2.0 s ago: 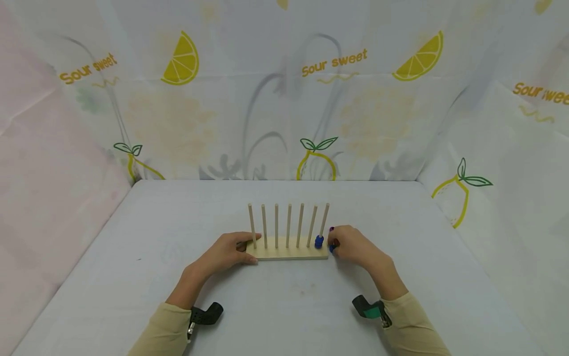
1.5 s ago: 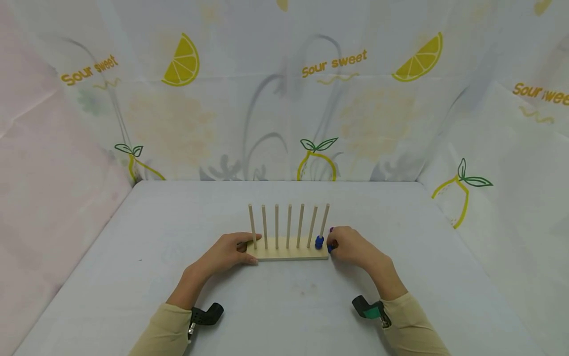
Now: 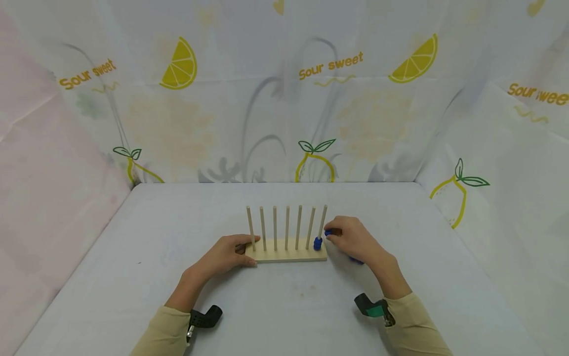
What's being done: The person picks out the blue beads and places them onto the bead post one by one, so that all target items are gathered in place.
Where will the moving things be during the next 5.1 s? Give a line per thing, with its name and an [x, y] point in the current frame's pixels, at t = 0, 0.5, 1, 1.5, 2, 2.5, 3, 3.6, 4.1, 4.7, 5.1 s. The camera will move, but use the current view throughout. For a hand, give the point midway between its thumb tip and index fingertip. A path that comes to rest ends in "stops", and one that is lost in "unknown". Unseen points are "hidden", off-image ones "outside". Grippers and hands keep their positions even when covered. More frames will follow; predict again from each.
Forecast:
blue bead: [328, 232] [330, 221] [332, 214] [334, 207] [329, 203] [324, 205] [323, 208] [323, 214] [321, 221] [320, 225] [319, 229]
right hand: [320, 235] [324, 224] [325, 215] [326, 208] [323, 203] [317, 206] [317, 210] [316, 217] [316, 224] [314, 229] [314, 233]

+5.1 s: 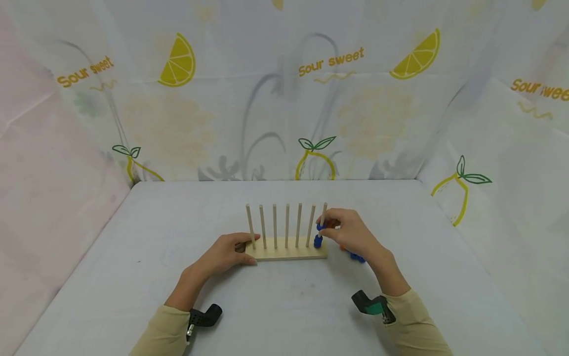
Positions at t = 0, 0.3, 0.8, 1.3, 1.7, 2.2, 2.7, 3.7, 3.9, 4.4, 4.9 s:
right hand: [314, 232] [313, 235] [312, 238] [312, 239] [312, 239] [317, 238] [325, 235] [342, 236] stops

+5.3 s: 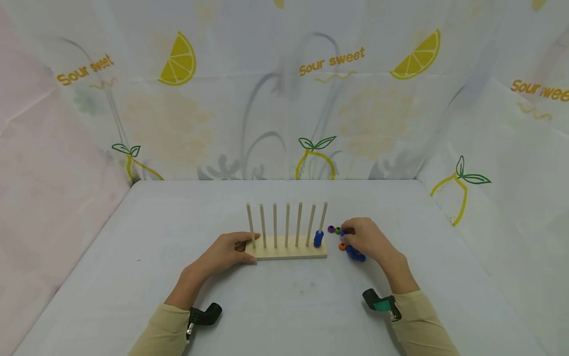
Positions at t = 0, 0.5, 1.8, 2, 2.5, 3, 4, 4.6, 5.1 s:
blue bead: [343, 233] [340, 227] [338, 210] [337, 207] [335, 202] [330, 201] [323, 208] [321, 214] [321, 220]
right hand: [338, 235] [334, 230] [331, 212] [331, 210] [328, 204] [324, 203] [317, 210] [316, 217] [314, 226]

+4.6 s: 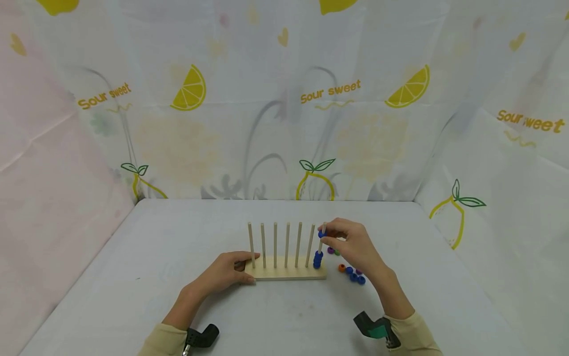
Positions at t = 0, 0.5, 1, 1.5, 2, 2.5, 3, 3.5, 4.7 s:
blue bead: [321, 234] [320, 241] [319, 248] stops
right hand: [316, 237] [314, 246] [313, 252] [313, 255] [313, 256] [313, 256] [323, 254] [328, 257] [341, 273]

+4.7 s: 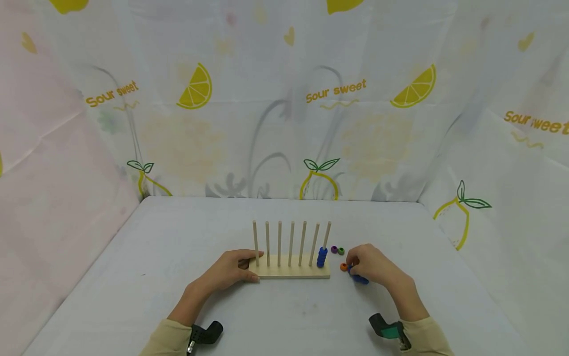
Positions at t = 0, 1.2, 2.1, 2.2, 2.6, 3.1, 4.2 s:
blue bead: [350, 267] [348, 261] [342, 244] [344, 241] [343, 233] [344, 227] [332, 221]
right hand: [345, 272] [342, 265] [336, 247] [336, 244] [337, 237] [337, 231] [326, 223]

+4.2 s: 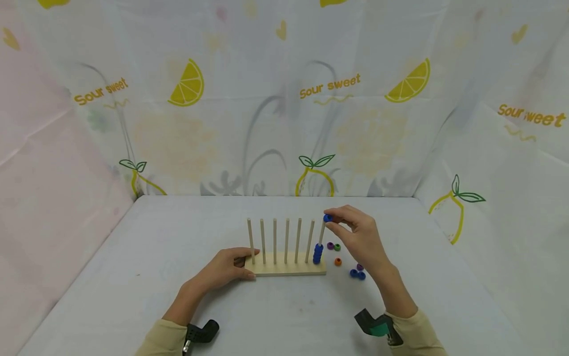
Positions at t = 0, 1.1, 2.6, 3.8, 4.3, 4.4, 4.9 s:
blue bead: [327, 218] [322, 224] [320, 239] stops
right hand: [321, 220] [316, 226] [313, 243] [313, 249] stops

